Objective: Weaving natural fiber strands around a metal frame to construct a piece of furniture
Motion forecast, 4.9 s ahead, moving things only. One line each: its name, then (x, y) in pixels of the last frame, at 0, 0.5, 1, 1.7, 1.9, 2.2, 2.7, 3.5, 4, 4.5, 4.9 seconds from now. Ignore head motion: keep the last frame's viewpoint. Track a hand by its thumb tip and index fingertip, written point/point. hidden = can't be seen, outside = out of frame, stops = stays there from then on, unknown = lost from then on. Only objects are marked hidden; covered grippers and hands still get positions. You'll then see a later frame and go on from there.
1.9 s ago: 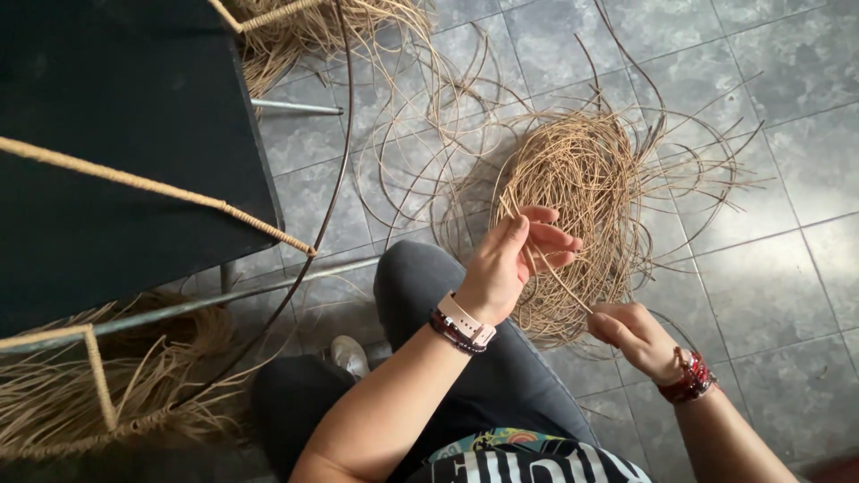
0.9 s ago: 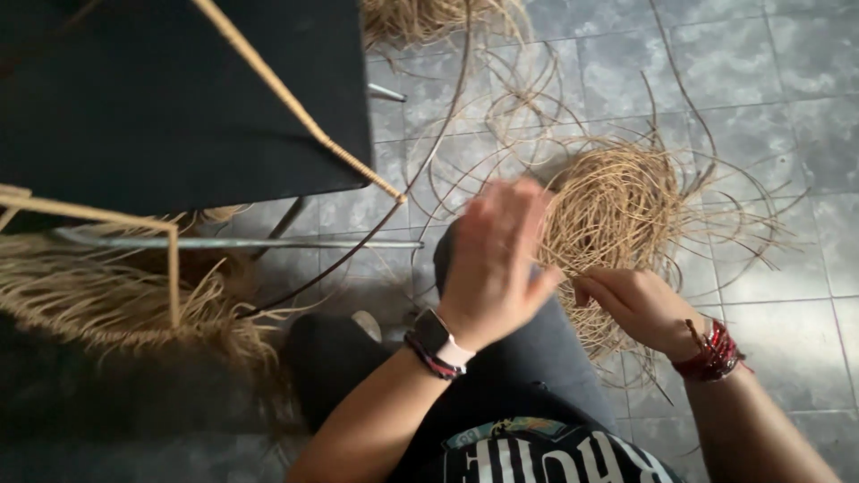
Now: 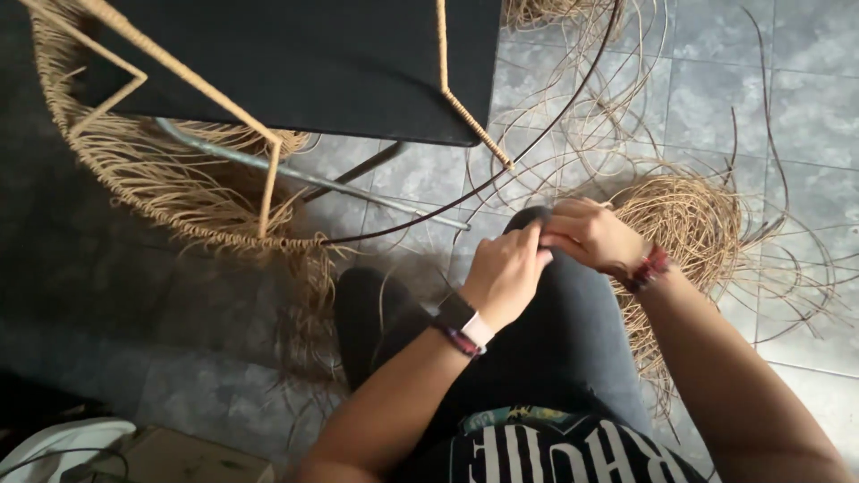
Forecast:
tan fiber strand: (548, 236) (545, 190) (581, 245) (506, 264) (512, 279) (499, 274) (478, 269) (403, 205) (428, 218) (434, 223) (445, 219)
left hand: (550, 255)/(537, 222) (505, 210)/(500, 213) (575, 253)/(568, 256) (444, 281)/(438, 295) (520, 314)/(508, 251) (452, 292)/(445, 293) (425, 283)/(416, 284) (416, 262)/(409, 213) (432, 227)/(432, 215) (444, 261)/(443, 258) (444, 211)/(430, 197)
right hand: (537, 242)/(545, 237) (573, 182)/(577, 179) (586, 248)/(594, 251) (576, 261)/(602, 265) (511, 290)/(535, 283) (547, 275)/(562, 270) (547, 265)/(544, 268) (429, 196)/(424, 197) (428, 220)/(416, 196) (457, 279)/(447, 252) (461, 231)/(458, 222)

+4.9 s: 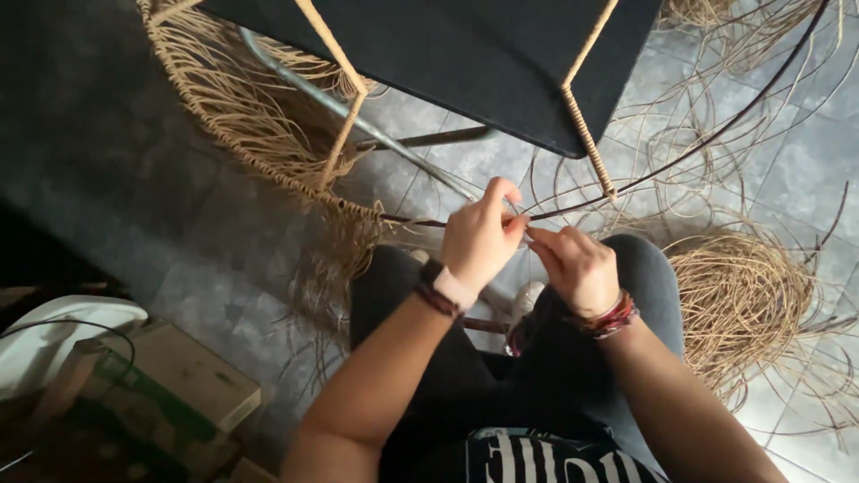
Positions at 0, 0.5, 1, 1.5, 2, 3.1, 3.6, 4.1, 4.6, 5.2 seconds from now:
tan fiber strand: (521, 228) (502, 243) (506, 247) (519, 269) (510, 275) (506, 268) (484, 258) (475, 251) (491, 229) (484, 240)
left hand: (522, 219)/(514, 201) (526, 284)/(517, 279) (527, 291)/(525, 285) (546, 327)/(546, 345) (555, 313)/(551, 325) (531, 336)/(513, 357) (533, 265)/(518, 289) (461, 301)/(444, 281) (481, 190)/(472, 198) (391, 154)/(421, 184)
right hand: (532, 245)/(533, 234) (516, 255)/(516, 243) (516, 251)/(519, 249) (520, 248)/(524, 249) (528, 242)/(530, 244) (528, 257)/(522, 258) (527, 248)/(517, 255) (511, 257)/(501, 260) (509, 256)/(503, 250) (496, 273)/(493, 313)

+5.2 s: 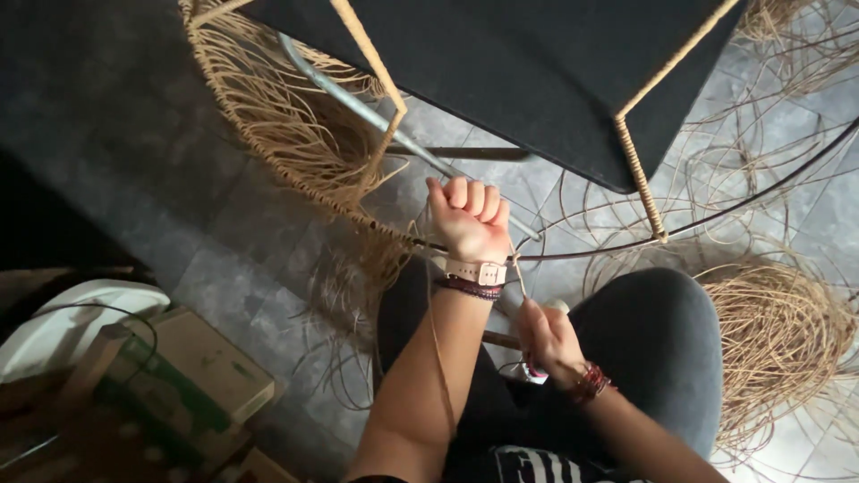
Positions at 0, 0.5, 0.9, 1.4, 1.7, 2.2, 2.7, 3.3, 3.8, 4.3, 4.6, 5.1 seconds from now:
tan fiber strand: (518, 272) (521, 276) (517, 277) (439, 266) (433, 275) (448, 291) stops
tan fiber strand: hidden hidden hidden hidden hidden hidden hidden hidden (788, 417) (830, 446) outside (833, 480)
left hand: (427, 176)/(456, 210) (460, 226)/(486, 262) (486, 291)/(491, 336) (448, 271)/(466, 257) (422, 301)/(440, 283) (725, 383)/(734, 380) (775, 355)/(776, 337) (771, 373)/(772, 363) (832, 389)/(823, 396) (802, 451)/(786, 451) (821, 457)/(792, 444) outside/(847, 471)
right hand: (525, 303)/(519, 344) (522, 317)/(525, 347) (546, 279)/(545, 245) (434, 241)/(429, 233) (499, 275)/(492, 248) (698, 374)/(710, 350) (685, 381)/(686, 374) (682, 349)/(682, 348) (749, 429)/(760, 412) (799, 475)/(807, 471) outside outside

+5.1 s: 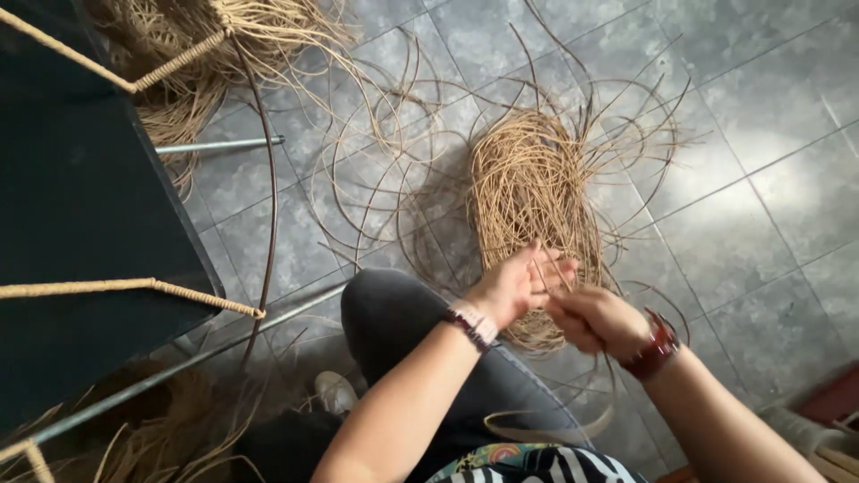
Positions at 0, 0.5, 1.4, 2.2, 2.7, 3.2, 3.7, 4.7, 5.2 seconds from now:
tan fiber strand: (553, 275) (554, 270) (550, 213) (557, 209) (526, 239) (524, 254) (515, 299) (459, 332) (378, 410)
left hand: (537, 235)/(560, 254) (569, 305)/(564, 315) (571, 292)/(572, 304) (564, 333)/(569, 346) (534, 272)/(550, 297) (517, 253)/(548, 252) (472, 239)/(506, 251) (466, 351)/(455, 349) (382, 441)/(351, 392)
right hand: (554, 295)/(563, 318) (542, 223)/(525, 229) (561, 215)/(531, 206) (536, 222)/(512, 231) (556, 254)/(525, 254) (522, 292)/(510, 316) (533, 333)/(527, 355) (481, 335)/(479, 338) (396, 400)/(403, 397)

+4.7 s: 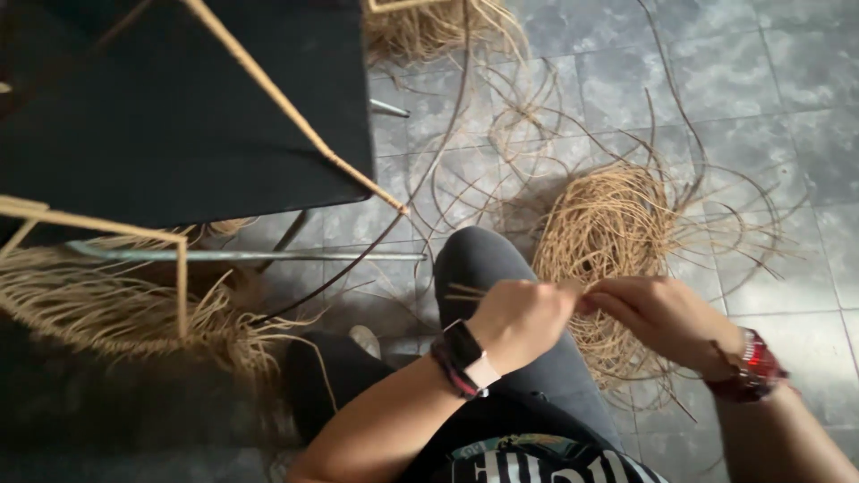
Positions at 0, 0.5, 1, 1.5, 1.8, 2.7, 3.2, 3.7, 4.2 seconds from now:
tan fiber strand: (574, 293) (487, 323) (440, 332) (411, 347) (376, 333) (360, 319) (359, 293) (383, 279) (370, 268)
left hand: (584, 304)/(568, 304) (493, 343)/(480, 294) (429, 376)/(381, 309) (404, 368)/(372, 316) (323, 377)/(313, 379) (325, 351)/(324, 332) (345, 313)/(329, 279) (397, 331)/(392, 340) (367, 253)/(359, 253)
right hand: (593, 302)/(583, 310) (501, 325)/(503, 329) (474, 330)/(486, 330) (429, 339)/(425, 336) (436, 307)/(450, 308) (406, 292)/(411, 301) (350, 254)/(342, 252) (396, 307)/(383, 308) (383, 277)/(374, 269)

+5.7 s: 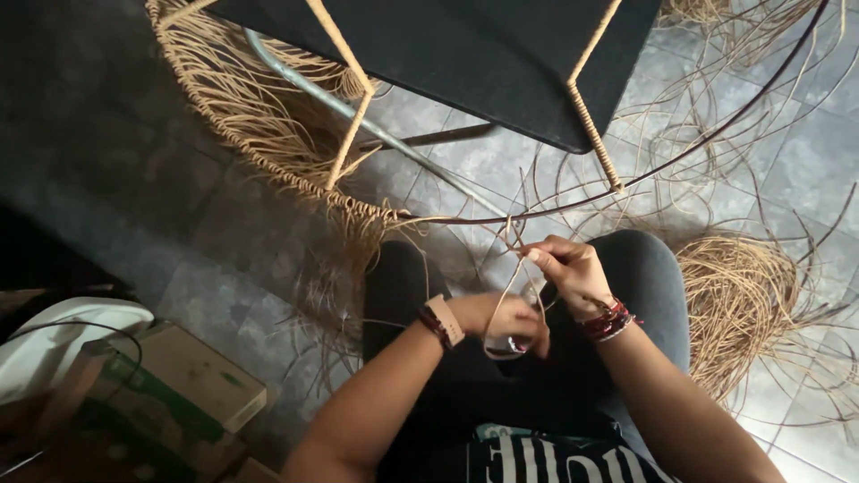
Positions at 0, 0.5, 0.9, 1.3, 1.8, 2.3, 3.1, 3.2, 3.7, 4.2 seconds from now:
tan fiber strand: (514, 272) (501, 273) (492, 274) (501, 266) (459, 263) (485, 267) (470, 260) (465, 261) (493, 232) (484, 231)
left hand: (547, 334)/(534, 351) (548, 345)/(538, 361) (532, 289)/(533, 311) (536, 297)/(524, 315) (528, 256)/(521, 287) (528, 287)/(531, 296) (480, 287)/(469, 299) (459, 314)/(450, 319) (494, 213)/(481, 220) (465, 159)/(460, 173)
right hand: (524, 249)/(520, 249) (532, 252)/(523, 251) (529, 252)/(521, 250) (524, 254)/(515, 253) (518, 250)/(508, 248) (519, 255)/(511, 253) (497, 257)/(489, 260) (501, 259)/(493, 260) (507, 246)/(498, 241) (502, 272)/(489, 284)

